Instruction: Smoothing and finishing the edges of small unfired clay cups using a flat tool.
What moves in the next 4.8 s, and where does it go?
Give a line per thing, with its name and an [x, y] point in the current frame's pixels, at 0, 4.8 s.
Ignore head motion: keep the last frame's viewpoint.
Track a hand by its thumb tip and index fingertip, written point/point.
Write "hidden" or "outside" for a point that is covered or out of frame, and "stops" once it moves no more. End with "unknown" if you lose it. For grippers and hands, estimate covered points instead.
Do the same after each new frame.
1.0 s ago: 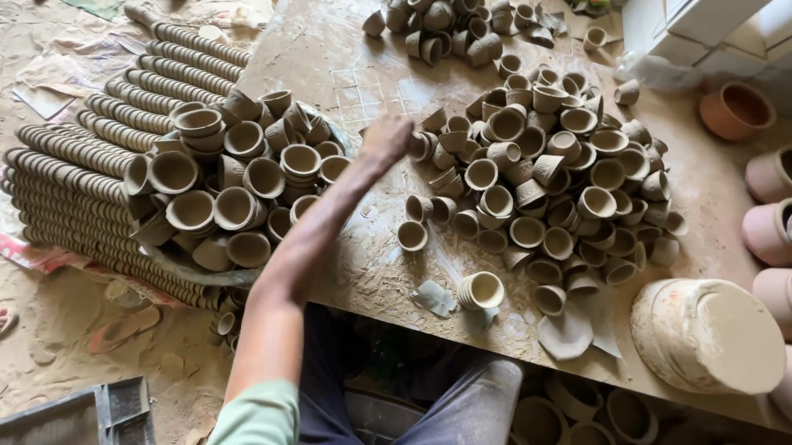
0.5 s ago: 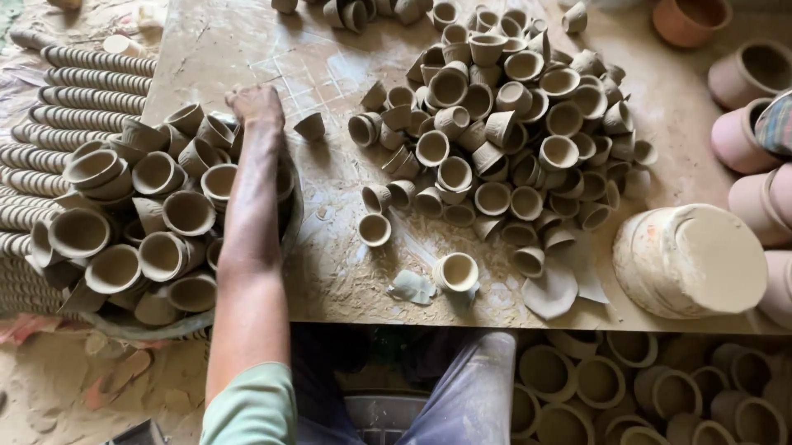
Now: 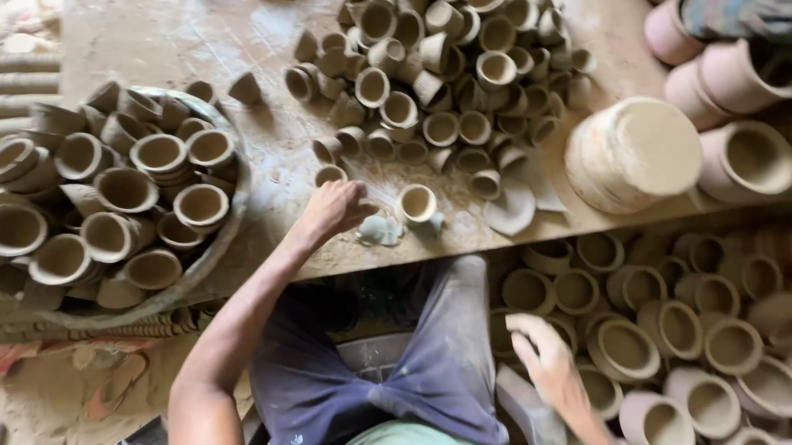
small patterned clay cup: [330, 178] [365, 227]
round grey sanding pad: [510, 210] [518, 348]
left hand: [372, 199]/[348, 197] [337, 222]/[383, 219]
right hand: [518, 322]/[517, 305] [540, 378]/[534, 371]

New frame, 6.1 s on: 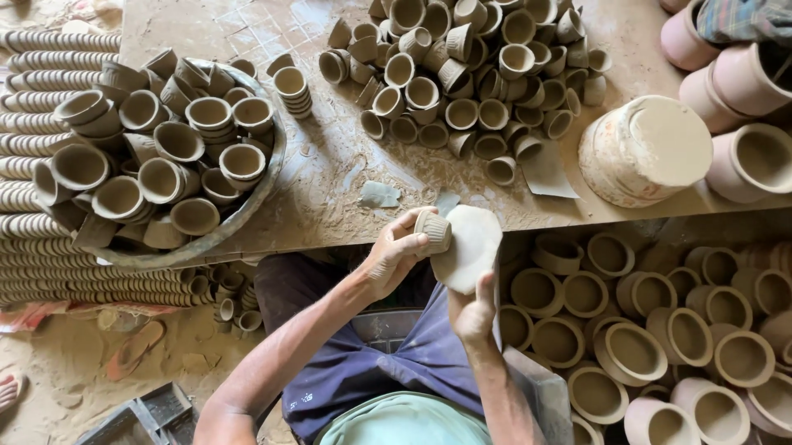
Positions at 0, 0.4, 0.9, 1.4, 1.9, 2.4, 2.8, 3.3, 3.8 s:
small patterned clay cup: [432, 231] [442, 235] [450, 269] [437, 219] [418, 236] [436, 228] [456, 272] [413, 231] [443, 250]
round grey sanding pad: [468, 247] [475, 241] [464, 228] [468, 236] [475, 244] [465, 243] [457, 230] [470, 241] [460, 250]
left hand: [427, 238]/[437, 211] [439, 246]/[444, 214] [461, 281]/[457, 229] [457, 243]/[444, 200] [397, 211]/[435, 225] [452, 254]/[446, 213] [461, 280]/[461, 236] [394, 219]/[427, 213] [447, 267]/[447, 235]
right hand: [487, 276]/[476, 240] [480, 262]/[469, 246] [488, 255]/[460, 228] [486, 248]/[467, 212] [485, 254]/[475, 234] [494, 245]/[458, 217] [499, 238]/[453, 224] [487, 259]/[476, 241] [473, 268]/[458, 239]

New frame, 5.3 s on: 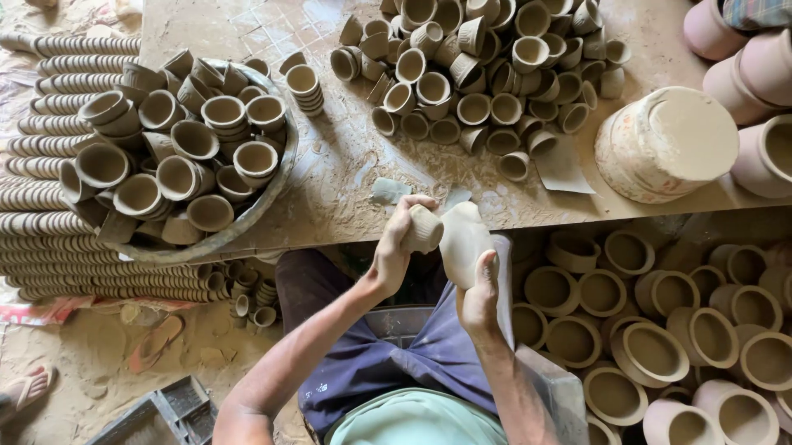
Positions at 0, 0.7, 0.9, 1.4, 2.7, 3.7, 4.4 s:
small patterned clay cup: [422, 229] [447, 264] [427, 227] [428, 234] [443, 241] [461, 253] [458, 251]
round grey sanding pad: [465, 242] [464, 227] [461, 239] [471, 240] [474, 235] [490, 237] [481, 232]
left hand: [407, 214]/[430, 205] [457, 269]/[460, 226] [418, 217]/[433, 203] [406, 216]/[435, 214] [429, 232]/[444, 220] [460, 286]/[465, 227] [465, 283]/[450, 218]
right hand: [493, 255]/[470, 232] [493, 236]/[460, 220] [488, 245]/[466, 225] [494, 257]/[475, 234] [494, 253]/[472, 224] [510, 262]/[480, 231] [512, 248]/[478, 227]

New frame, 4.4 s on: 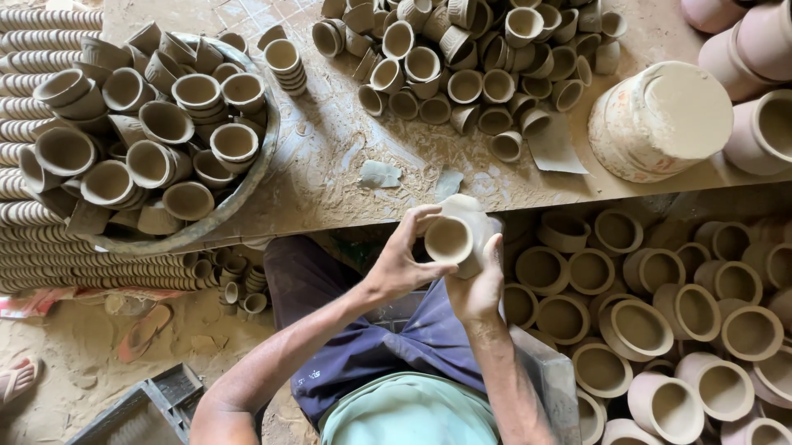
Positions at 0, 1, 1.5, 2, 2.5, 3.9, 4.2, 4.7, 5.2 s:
small patterned clay cup: [448, 240] [387, 151] [373, 251] [364, 259] [369, 254] [370, 244] [374, 240] [417, 212] [427, 209]
round grey sanding pad: [470, 225] [485, 210] [487, 173] [480, 171] stops
square purple-faced sandpaper sheet: [556, 148] [556, 148] [556, 148] [556, 148] [557, 131] [581, 151] stops
small grey-green sandpaper piece: [448, 184] [448, 184] [448, 184] [448, 184] [448, 184] [445, 176] [449, 171] [442, 227] [480, 205]
left hand: [456, 272]/[439, 206] [386, 164]/[391, 121] [379, 277]/[387, 235] [372, 286]/[376, 245] [375, 278]/[379, 244] [378, 268]/[380, 228] [371, 254]/[381, 208] [408, 230]/[431, 190] [423, 223]/[443, 186]
right hand: [503, 235]/[468, 214] [503, 242]/[502, 227] [503, 175]/[534, 173] [534, 171]/[556, 151] [598, 143]/[583, 142] [443, 183]/[466, 166] [451, 169]/[457, 169] [443, 218]/[460, 214] [496, 211]/[479, 207]

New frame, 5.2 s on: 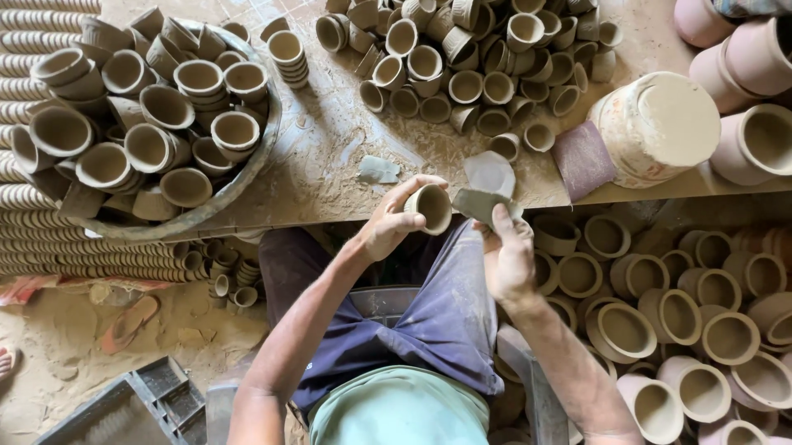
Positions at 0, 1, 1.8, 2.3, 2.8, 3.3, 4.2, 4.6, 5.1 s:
small patterned clay cup: [428, 209] [429, 221] [423, 239] [425, 221] [423, 217] [430, 227] [435, 211] [427, 217] [432, 219]
small grey-green sandpaper piece: [483, 206] [422, 235] hidden hidden [429, 240] [434, 238] stops
left hand: [424, 223]/[444, 187] [418, 224]/[448, 206] [434, 216]/[444, 221] [427, 198]/[441, 209] [433, 206]/[441, 198] [429, 194]/[441, 218] [428, 189]/[445, 202] [416, 183]/[439, 201] [429, 212]/[439, 207]
right hand: [495, 214]/[478, 209] [437, 265]/[439, 228] [440, 251]/[427, 238] [435, 245]/[423, 231] [444, 237]/[426, 234] [431, 243]/[425, 231] [447, 236]/[435, 230] [451, 229]/[445, 215] [453, 230]/[432, 226]

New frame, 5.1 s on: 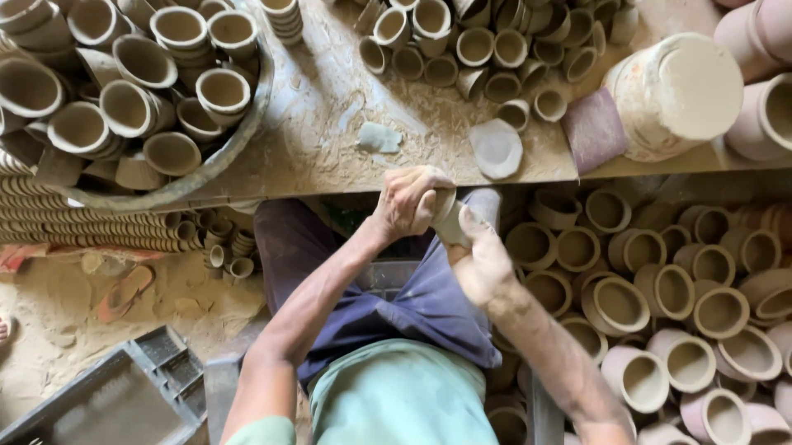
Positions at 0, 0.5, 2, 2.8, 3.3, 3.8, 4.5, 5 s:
small patterned clay cup: [441, 204] [448, 199] [454, 203] [445, 209] [427, 185] [441, 203] stops
small grey-green sandpaper piece: [450, 226] [474, 229] [469, 250] [485, 221] [495, 205] hidden hidden hidden
left hand: [438, 197]/[448, 192] [442, 186]/[452, 180] [453, 177]/[463, 187] [446, 179]/[456, 197] [420, 170]/[432, 177] [429, 183]/[442, 186] [446, 194]/[452, 198] [439, 183]/[450, 193]
right hand: [462, 216]/[440, 211] [448, 218]/[443, 220] [451, 227]/[453, 218] [445, 238]/[441, 223] [520, 205]/[497, 197] [439, 236]/[433, 220] [451, 232]/[439, 227] [452, 234]/[441, 222]

